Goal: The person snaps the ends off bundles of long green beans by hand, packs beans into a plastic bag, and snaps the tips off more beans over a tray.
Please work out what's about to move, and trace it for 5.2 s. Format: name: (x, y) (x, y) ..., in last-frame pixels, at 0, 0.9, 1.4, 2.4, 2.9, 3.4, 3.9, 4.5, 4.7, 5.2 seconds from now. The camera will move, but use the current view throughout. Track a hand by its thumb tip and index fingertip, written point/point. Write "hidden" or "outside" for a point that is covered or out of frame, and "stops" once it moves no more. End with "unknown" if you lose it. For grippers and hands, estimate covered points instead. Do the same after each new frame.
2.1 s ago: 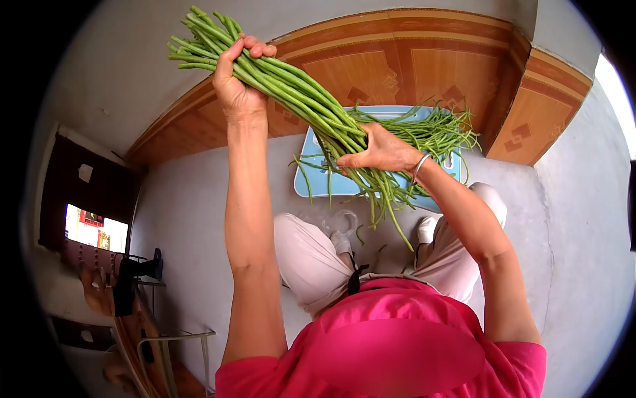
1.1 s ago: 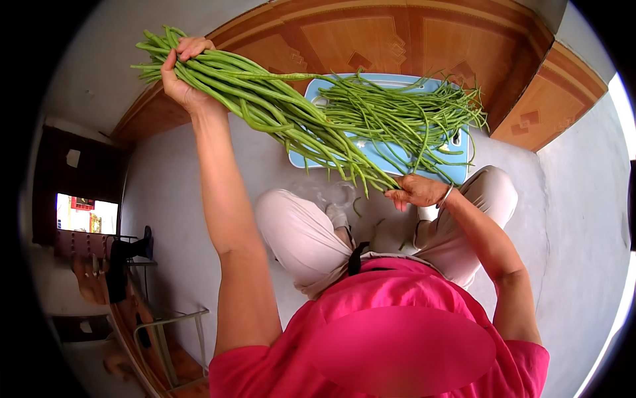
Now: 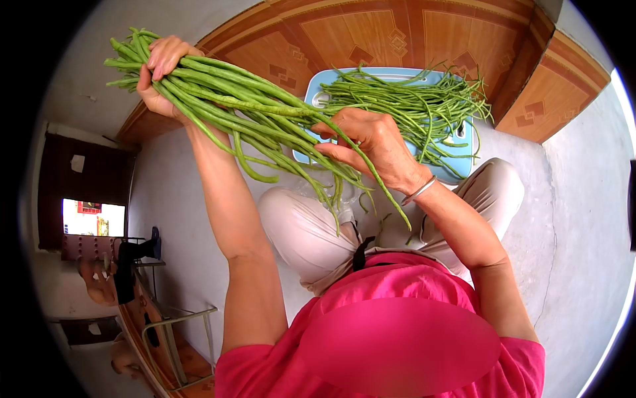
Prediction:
bundle of long green beans: (238, 104) (251, 127) (302, 116) (299, 129) (298, 136) (303, 126) (289, 116) (283, 106) (279, 102) (279, 99)
single long green bean: hidden (405, 142) (330, 121) hidden hidden hidden hidden hidden hidden hidden
left hand: (139, 74)/(148, 54) (183, 87)/(191, 61) (312, 90)/(312, 59) (270, 91)/(288, 65) (245, 97)/(253, 73) (245, 69)/(253, 54) (218, 61)/(221, 56) (211, 58)/(212, 55) (206, 58)/(207, 55) (203, 54)/(206, 51)
right hand: (323, 146)/(325, 134) (399, 48)/(394, 56) (328, 31)/(331, 37) (395, 89)/(390, 84) (347, 117)/(342, 122) (342, 128)/(320, 142) (360, 138)/(357, 156) (367, 106)/(361, 87) (384, 88)/(379, 77) (390, 73)/(388, 61)

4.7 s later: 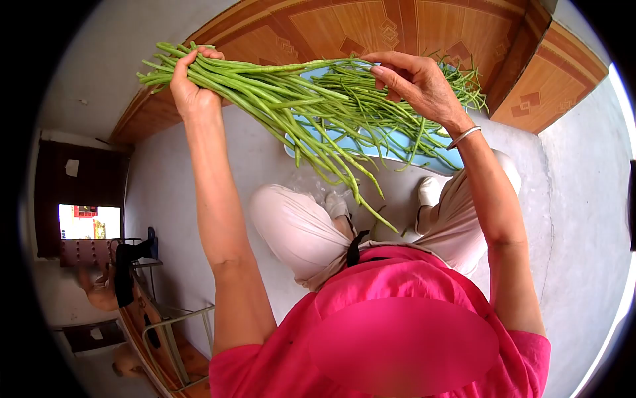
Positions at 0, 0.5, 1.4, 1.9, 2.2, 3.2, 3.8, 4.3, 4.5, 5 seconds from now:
bundle of long green beans: (268, 95) (268, 91) (267, 89) (246, 88) (241, 93) (285, 61) (287, 69) (291, 71) (294, 72) (298, 77)
left hand: (194, 54)/(195, 51) (191, 49)/(194, 47) (182, 46)/(184, 43) (159, 52)/(160, 51) (169, 57)/(173, 50) (286, 29)/(275, 14) (305, 52)/(300, 43) (312, 65)/(309, 54) (313, 66)/(310, 58) (318, 75)/(311, 66)
right hand: (375, 77)/(369, 66) (381, 61)/(379, 50) (340, 45)/(354, 43) (390, 80)/(399, 88) (400, 136)/(392, 127) (289, 96)/(302, 66) outside (291, 20)/(287, 13) (305, 21)/(293, 12) (323, 38)/(321, 30)

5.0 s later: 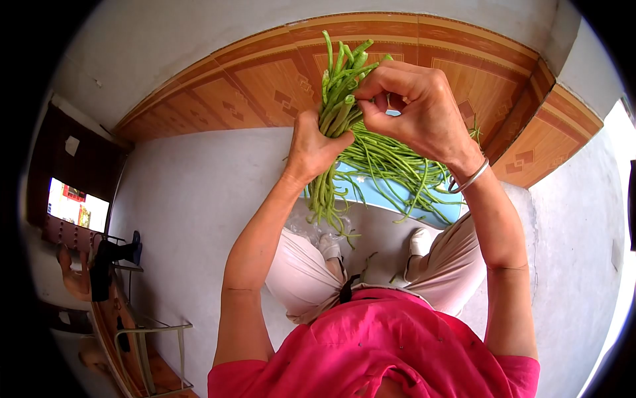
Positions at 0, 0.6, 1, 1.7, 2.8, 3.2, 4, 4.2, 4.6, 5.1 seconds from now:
bundle of long green beans: (332, 129) (329, 131) (325, 128) (312, 130) (322, 128) (372, 139) (328, 150) (323, 149) (345, 151) (356, 138)
left hand: (350, 131)/(345, 121) (343, 131)/(344, 112) (340, 130)/(341, 111) (329, 122)/(329, 109) (324, 84)/(331, 66) (396, 111)/(396, 90) (347, 102)/(350, 79) (321, 116)/(321, 74) (260, 186)/(257, 178) (328, 266)/(324, 270)
right hand: (374, 107)/(373, 99) (366, 110)/(366, 109) (363, 100)/(360, 101) (399, 104)/(402, 102) (408, 134)/(413, 116) (349, 151)/(362, 96) (307, 120)/(322, 105) (317, 102)/(326, 92) (321, 96)/(330, 85) (345, 95)/(347, 85)

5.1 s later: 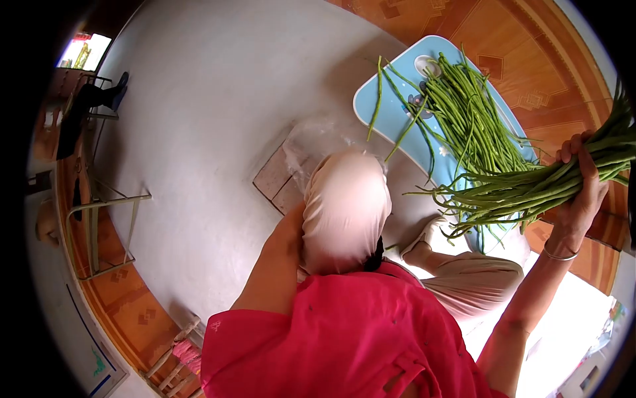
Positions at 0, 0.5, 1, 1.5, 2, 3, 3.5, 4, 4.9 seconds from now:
bundle of long green beans: (542, 186) (554, 190) (559, 216) (582, 285) (590, 318) (580, 257) (570, 281) (578, 255) (515, 262)
clear plastic bag: (318, 144) (324, 137) (297, 137) (300, 101) (510, 124) (559, 241) stops
left hand: (338, 204)/(330, 204) (308, 152)/(310, 161) (264, 98)/(268, 118) outside/(321, 32) unknown
right hand: (581, 150)/(581, 134) (592, 159)/(587, 141) (607, 192)/(602, 167) unknown

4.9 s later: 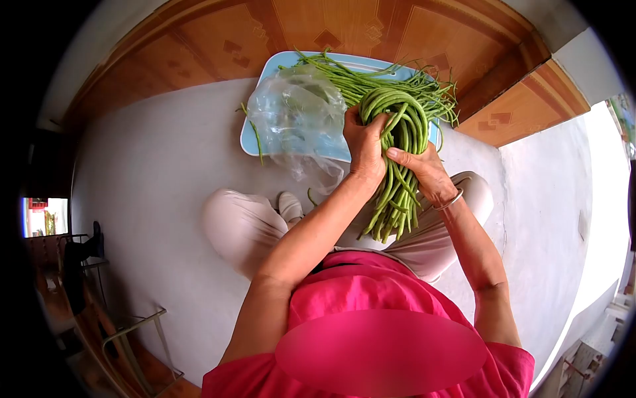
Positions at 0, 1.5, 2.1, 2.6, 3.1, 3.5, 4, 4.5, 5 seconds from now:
bundle of long green beans: (399, 154) (344, 178) (317, 158) (287, 139) (276, 93) (265, 101) (224, 152) (221, 179) (224, 180)
clear plastic bag: (296, 121) (290, 105) (283, 109) (256, 130) (272, 120) (236, 99) (173, 142) (206, 180) (206, 184)
left hand: (387, 113)/(371, 106) (283, 157)/(294, 139) (293, 186)/(308, 180) (319, 216)/(322, 222) (303, 250)/(309, 247) (207, 188)/(200, 191) (124, 139)/(121, 139) (169, 176)/(169, 174) (175, 190)/(178, 191)
right hand: (390, 150)/(390, 131) (328, 178)/(327, 176) (307, 146)/(299, 150) (275, 123)/(268, 125) (288, 66)/(282, 65) (278, 76)/(280, 79) (231, 123)/(233, 121) (225, 148)/(242, 142) (231, 155)/(226, 155)

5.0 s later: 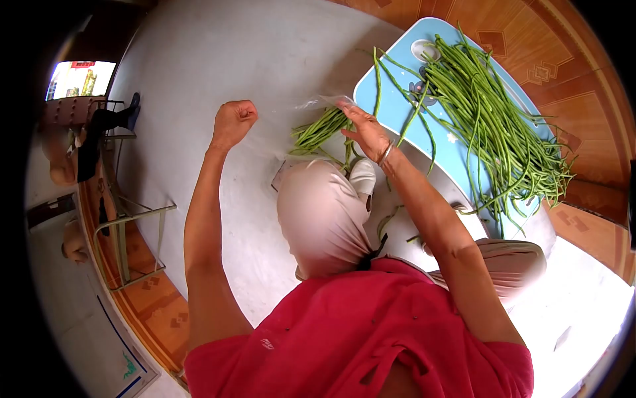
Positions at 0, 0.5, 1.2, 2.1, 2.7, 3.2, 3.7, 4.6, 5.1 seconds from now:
bundle of long green beans: (320, 131) (287, 121) (299, 123) (321, 118) stops
clear plastic bag: (298, 129) (265, 116) (295, 128) (321, 120) stops
left hand: (250, 115)/(254, 118) (199, 96)/(201, 90) (267, 149)/(266, 153) (496, 142)/(496, 129) (519, 161)/(515, 154) (500, 202)/(498, 197) (507, 168)/(507, 170) (505, 63)/(514, 69) (511, 51)/(513, 45)
right hand: (346, 109)/(337, 104) (309, 71)/(304, 64) (326, 130)/(326, 129) (510, 117)/(509, 112) (502, 86)/(508, 81) (485, 114)/(493, 118) (481, 121)/(487, 124) (535, 132)/(533, 134) (535, 133)/(529, 140)

